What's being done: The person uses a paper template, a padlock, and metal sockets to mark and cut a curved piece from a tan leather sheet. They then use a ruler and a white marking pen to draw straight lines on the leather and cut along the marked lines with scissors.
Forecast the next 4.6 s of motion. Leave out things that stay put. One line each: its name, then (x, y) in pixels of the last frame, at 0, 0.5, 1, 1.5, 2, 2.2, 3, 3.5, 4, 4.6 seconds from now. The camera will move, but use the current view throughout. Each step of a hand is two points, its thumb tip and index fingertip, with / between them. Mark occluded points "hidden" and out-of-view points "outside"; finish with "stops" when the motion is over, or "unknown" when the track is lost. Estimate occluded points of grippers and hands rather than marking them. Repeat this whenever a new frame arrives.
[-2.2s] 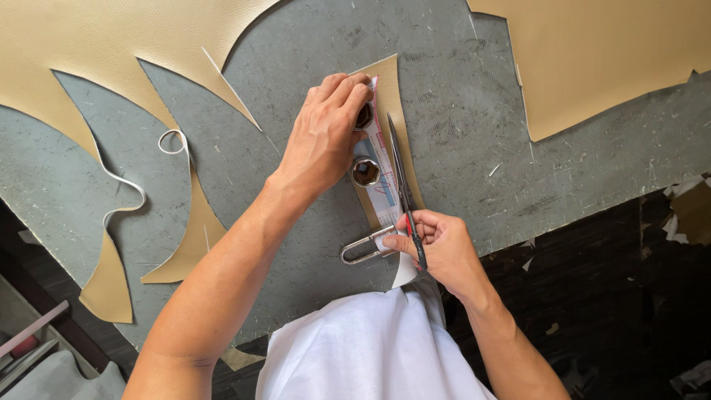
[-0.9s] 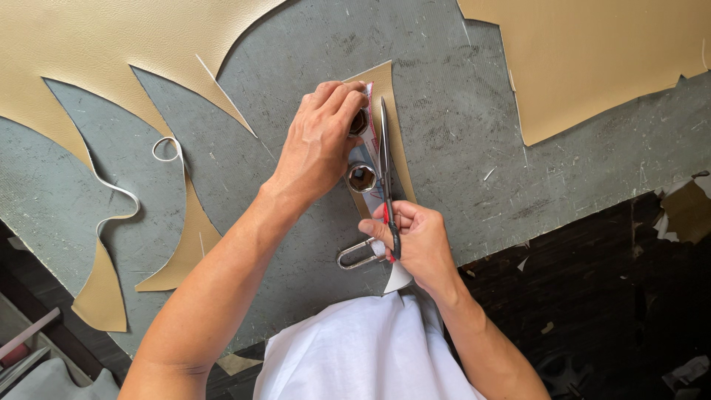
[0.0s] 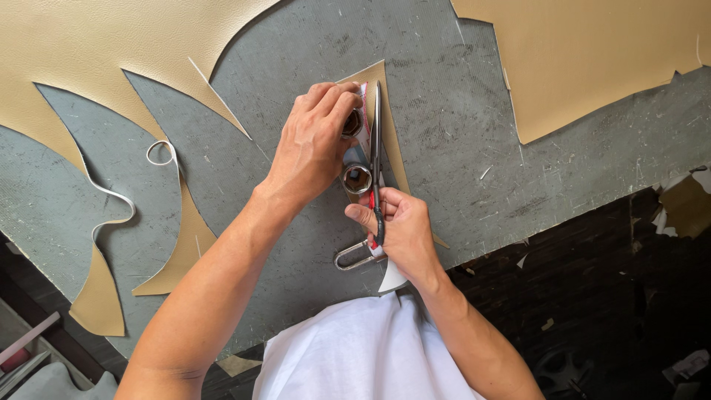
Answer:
red and black scissors: (375, 178) (374, 166) (377, 162) (403, 188) (544, 349) (544, 298) (624, 173) (637, 201) stops
metal socket: (351, 122) (351, 122) (351, 122) (351, 122) (351, 122) (351, 122) (255, 222) (223, 260) stops
metal socket: (355, 179) (355, 179) (355, 179) (355, 179) (355, 179) (355, 179) (267, 238) (256, 290) stops
silver padlock: (362, 254) (362, 254) (362, 254) (362, 254) (362, 254) (362, 254) (362, 254) (356, 285) (308, 353) (308, 368)
left hand: (351, 145)/(359, 105) (350, 142)/(358, 104) (349, 143)/(357, 105) (349, 141)/(357, 101) (379, 143)/(360, 71) (394, 183)/(345, 120) (274, 220)/(237, 215) (368, 273)/(330, 274) (322, 305)/(295, 309) (359, 205)/(318, 200)
right hand: (349, 209)/(357, 202) (347, 199)/(356, 196) (346, 192)/(357, 191) (384, 223)/(391, 214) (493, 338)/(502, 336) (512, 309)/(535, 293) (625, 200)/(623, 147) (591, 167)/(582, 120) (358, 258)/(331, 234) outside

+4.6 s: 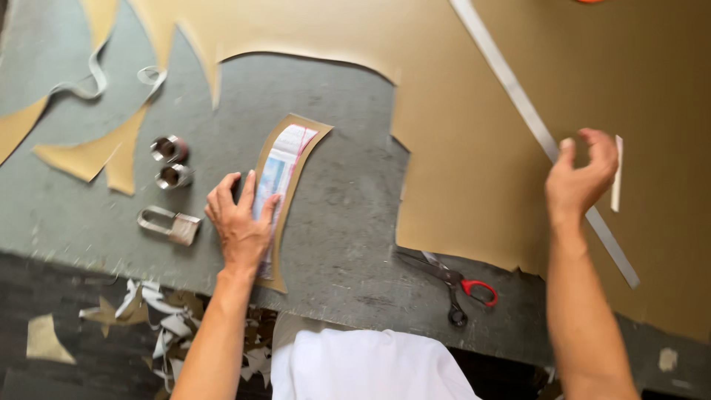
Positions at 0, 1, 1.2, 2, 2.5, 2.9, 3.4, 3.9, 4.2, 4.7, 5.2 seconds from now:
curved tan leather piece: (286, 198) (332, 205) (324, 208) (324, 220) (331, 219) (326, 232) (342, 215) (334, 202) (314, 209) (350, 225) (355, 235)
white marking pen: (617, 174) (389, 239) (349, 239) (371, 244) (319, 248) (333, 262) (367, 233) (380, 252) (363, 228) (400, 241) (400, 252)
left hand: (280, 199)/(256, 174) (310, 196)/(321, 178) (304, 219)/(321, 192) (288, 219)/(339, 200) (298, 219)/(345, 205) (290, 229)/(341, 212) (307, 212)/(359, 200) (298, 214)/(300, 176) (278, 213)/(285, 188) (332, 206)/(338, 212) (345, 224)/(348, 202)
right hand: (566, 149)/(580, 137) (372, 219)/(369, 219) (341, 226)/(340, 215) (361, 229)/(360, 216) (319, 237)/(316, 223) (323, 250)/(318, 238) (354, 222)/(352, 211) (369, 227)/(377, 205) (350, 215)/(348, 192) (378, 219)/(370, 200) (372, 241)/(382, 219)

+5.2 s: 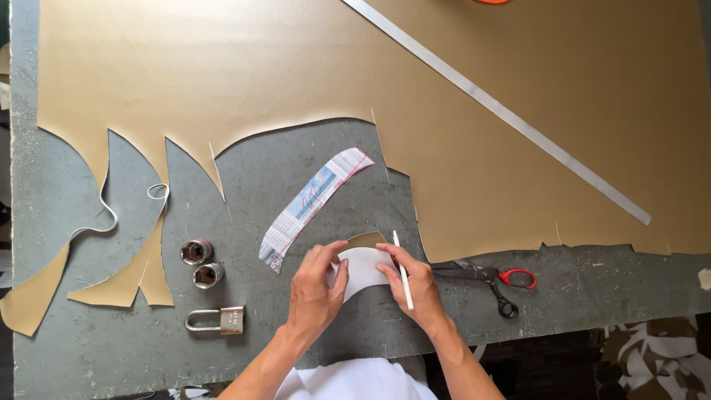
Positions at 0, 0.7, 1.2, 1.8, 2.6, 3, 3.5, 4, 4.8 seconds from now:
curved tan leather piece: (362, 267) (360, 264) (363, 268) (360, 265) (359, 270) (358, 265) (361, 213) (360, 239) (363, 251)
white marking pen: (403, 271) (395, 271) (388, 315) (386, 309) (386, 313) (384, 306) (426, 278) (418, 278) (416, 297)
left hand: (348, 262)/(343, 241) (357, 275)/(342, 242) (352, 263)/(337, 235) (344, 263)/(341, 238) (345, 262)/(338, 240) (346, 257)/(346, 238) (357, 253)/(365, 238) (352, 282)/(363, 263) (351, 244)/(336, 223)
right hand: (379, 266)/(380, 242) (376, 263)/(375, 240) (371, 311)/(364, 288) (369, 305)/(359, 287) (369, 307)/(359, 287) (369, 304)/(360, 285) (404, 266)/(406, 245) (399, 270)/(399, 251) (392, 289)/(393, 270)

